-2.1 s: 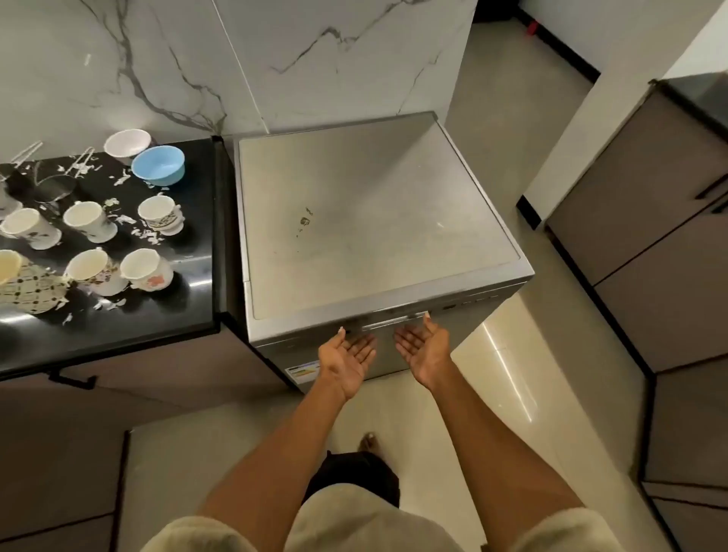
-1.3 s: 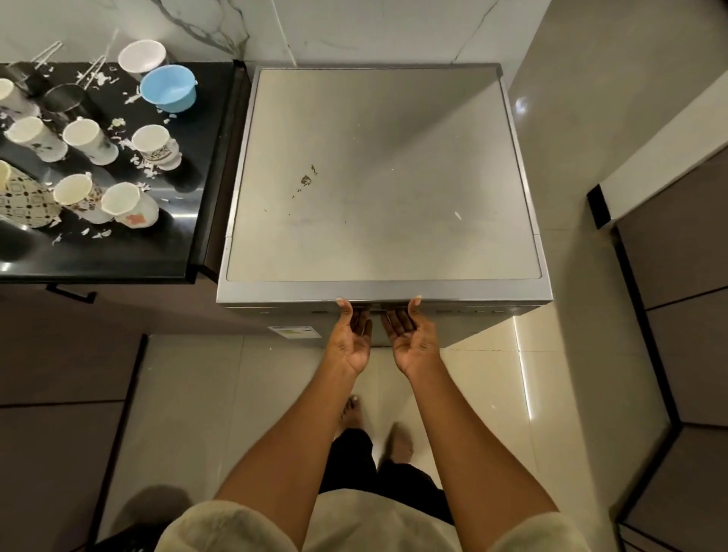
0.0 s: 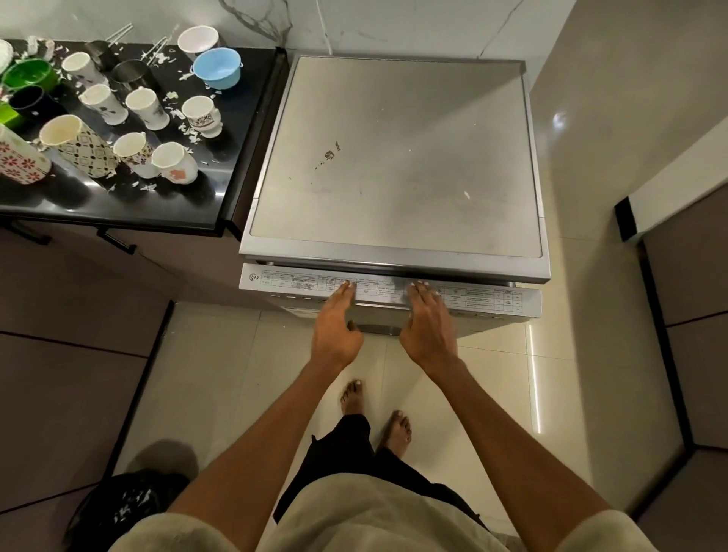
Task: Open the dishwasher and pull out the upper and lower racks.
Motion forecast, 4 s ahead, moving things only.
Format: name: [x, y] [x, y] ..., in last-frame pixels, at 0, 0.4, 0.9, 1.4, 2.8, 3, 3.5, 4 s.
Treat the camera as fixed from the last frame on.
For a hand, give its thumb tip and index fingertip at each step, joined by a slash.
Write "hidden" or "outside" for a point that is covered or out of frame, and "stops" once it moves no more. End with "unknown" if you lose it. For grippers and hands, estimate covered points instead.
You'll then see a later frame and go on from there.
silver dishwasher door: [389, 303] [389, 316] [381, 371] [375, 400] [376, 401] [377, 398] [377, 396] [374, 406]
left hand: [351, 331]/[351, 287] [349, 374]/[352, 317] [329, 453]/[344, 404] [329, 505]/[335, 442] [350, 541]/[346, 498] [350, 538]/[346, 496] [351, 536]/[347, 495] [353, 509]/[356, 466]
right hand: [412, 328]/[412, 290] [411, 360]/[412, 319] [396, 424]/[406, 380] [384, 505]/[393, 460] [379, 529]/[384, 495] [379, 526]/[384, 493] [380, 528]/[384, 494] [389, 496]/[393, 460]

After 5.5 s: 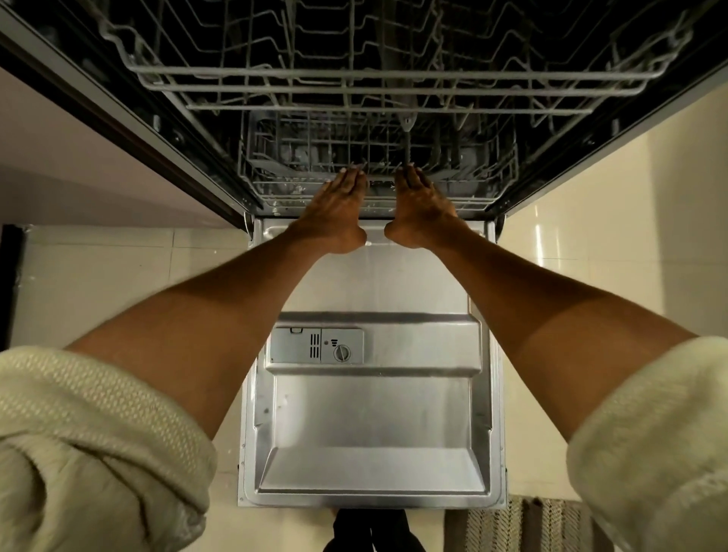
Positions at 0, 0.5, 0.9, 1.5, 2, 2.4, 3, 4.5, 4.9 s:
wire dishwasher rack with cutlery basket: [381, 157] [380, 171] [379, 194] [379, 265] [376, 327] [376, 342] [376, 363] stops
wire dishwasher rack with spray arm: [387, 51] [387, 51] [387, 51] [387, 51] [387, 51] [387, 51] [387, 51] [382, 77] [384, 135]
left hand: [354, 231]/[359, 168] [358, 280]/[360, 217] [362, 327]/[356, 261] [355, 456]/[357, 389] [357, 536]/[359, 463] outside/[361, 482] [345, 520]/[348, 441] [337, 292]/[327, 158] [339, 427]/[325, 293]
right hand: [391, 226]/[403, 161] [392, 278]/[405, 213] [382, 328]/[401, 265] [394, 460]/[401, 400] [398, 545]/[401, 487] outside/[399, 488] [402, 516]/[408, 431] [445, 285]/[489, 162] [441, 424]/[494, 295]

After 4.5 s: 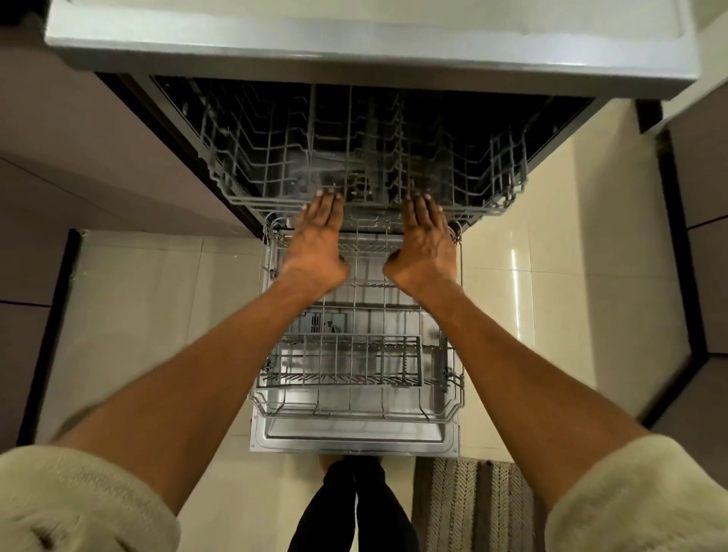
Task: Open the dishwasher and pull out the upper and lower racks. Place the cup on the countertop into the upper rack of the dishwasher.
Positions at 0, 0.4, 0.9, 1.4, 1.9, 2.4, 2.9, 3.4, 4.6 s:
wire dishwasher rack with spray arm: [364, 148] [364, 180] [365, 197] [365, 220] [365, 256] [366, 264] [364, 277] [364, 278] [370, 223]
left hand: [335, 263]/[333, 193] [334, 330]/[330, 258] [341, 359]/[333, 288] [335, 416]/[331, 347] [334, 478]/[333, 402] [331, 499]/[333, 420] [327, 519]/[329, 433] [325, 535]/[321, 441] outside
right hand: [392, 260]/[413, 197] [386, 326]/[413, 262] [380, 358]/[414, 295] [381, 417]/[413, 357] [386, 483]/[418, 405] [386, 506]/[415, 428] [377, 522]/[410, 436] [374, 533]/[411, 438] outside

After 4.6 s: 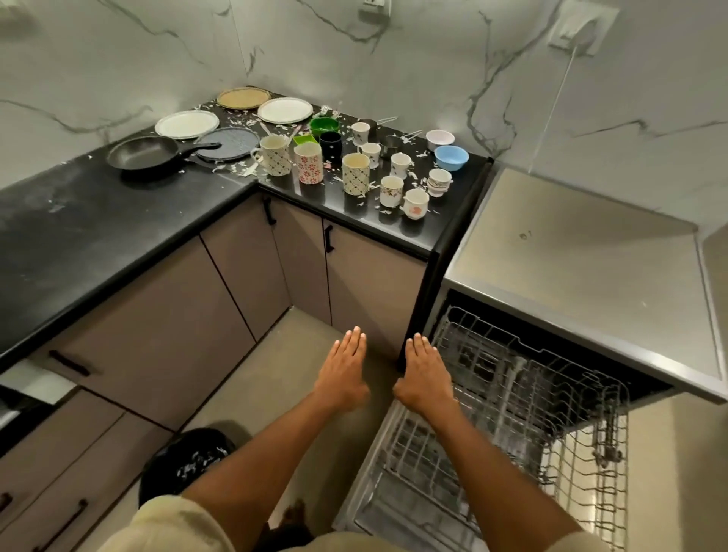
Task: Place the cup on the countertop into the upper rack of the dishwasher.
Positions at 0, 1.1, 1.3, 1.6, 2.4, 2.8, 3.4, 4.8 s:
cream mug with dark lattice pattern: [356, 174] [356, 174] [356, 174] [356, 174] [358, 179] [359, 182] [363, 173] [411, 409]
left hand: [359, 378]/[359, 326] [306, 227]/[310, 189] [315, 197]/[318, 160] [326, 173]/[332, 147] [333, 151]/[342, 154] [332, 159]/[342, 153] [332, 156]/[347, 139] [396, 375]/[425, 391]
right hand: [394, 374]/[408, 329] [335, 225]/[347, 190] [338, 190]/[348, 161] [350, 174]/[351, 171] [340, 164]/[361, 154] [344, 169]/[362, 156] [333, 152]/[362, 147] [399, 387]/[429, 416]

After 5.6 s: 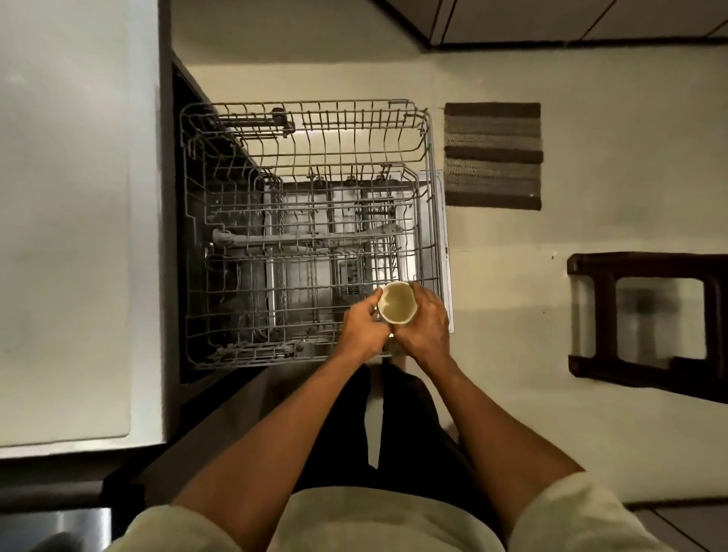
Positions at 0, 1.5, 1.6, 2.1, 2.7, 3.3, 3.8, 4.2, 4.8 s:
cream mug with dark lattice pattern: [396, 304] [395, 317] [395, 316] [394, 317] [392, 318] [386, 322] stops
left hand: [387, 337]/[378, 293] [393, 344]/[384, 308] [396, 346]/[384, 309] [395, 347]/[383, 311] [384, 348]/[378, 309] [351, 348]/[338, 295] [206, 447]/[134, 405] outside outside
right hand: [385, 315]/[408, 287] [410, 336]/[400, 321] [411, 335]/[400, 318] [398, 330]/[399, 308] [398, 343]/[398, 307] [378, 331]/[363, 274] [200, 417]/[138, 373] outside outside

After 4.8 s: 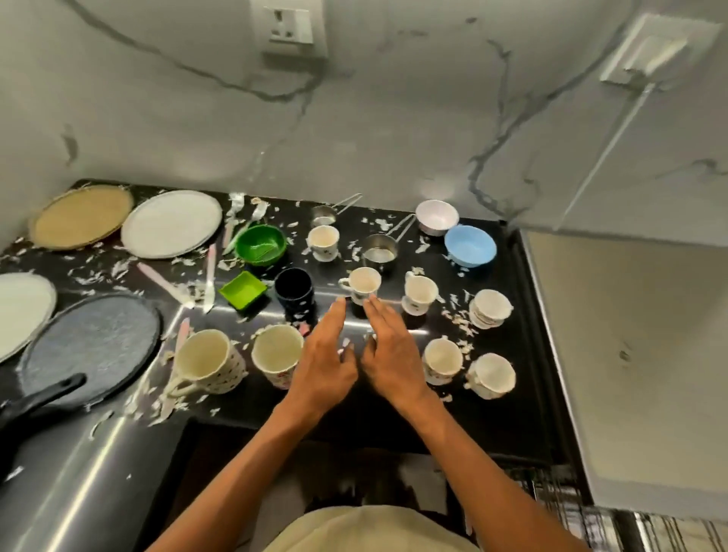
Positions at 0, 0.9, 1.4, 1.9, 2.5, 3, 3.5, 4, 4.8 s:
white mug with red floral pattern: [279, 355] [293, 356] [301, 352] [392, 345] [574, 402] outside outside outside outside
left hand: [342, 350]/[333, 300] [285, 384]/[260, 348] [297, 376]/[281, 334] [369, 382]/[373, 321] [553, 431]/[573, 369] outside outside outside outside
right hand: [366, 342]/[363, 299] [328, 350]/[306, 335] [316, 360]/[303, 335] [410, 368]/[406, 322] [599, 471]/[642, 417] outside outside outside outside

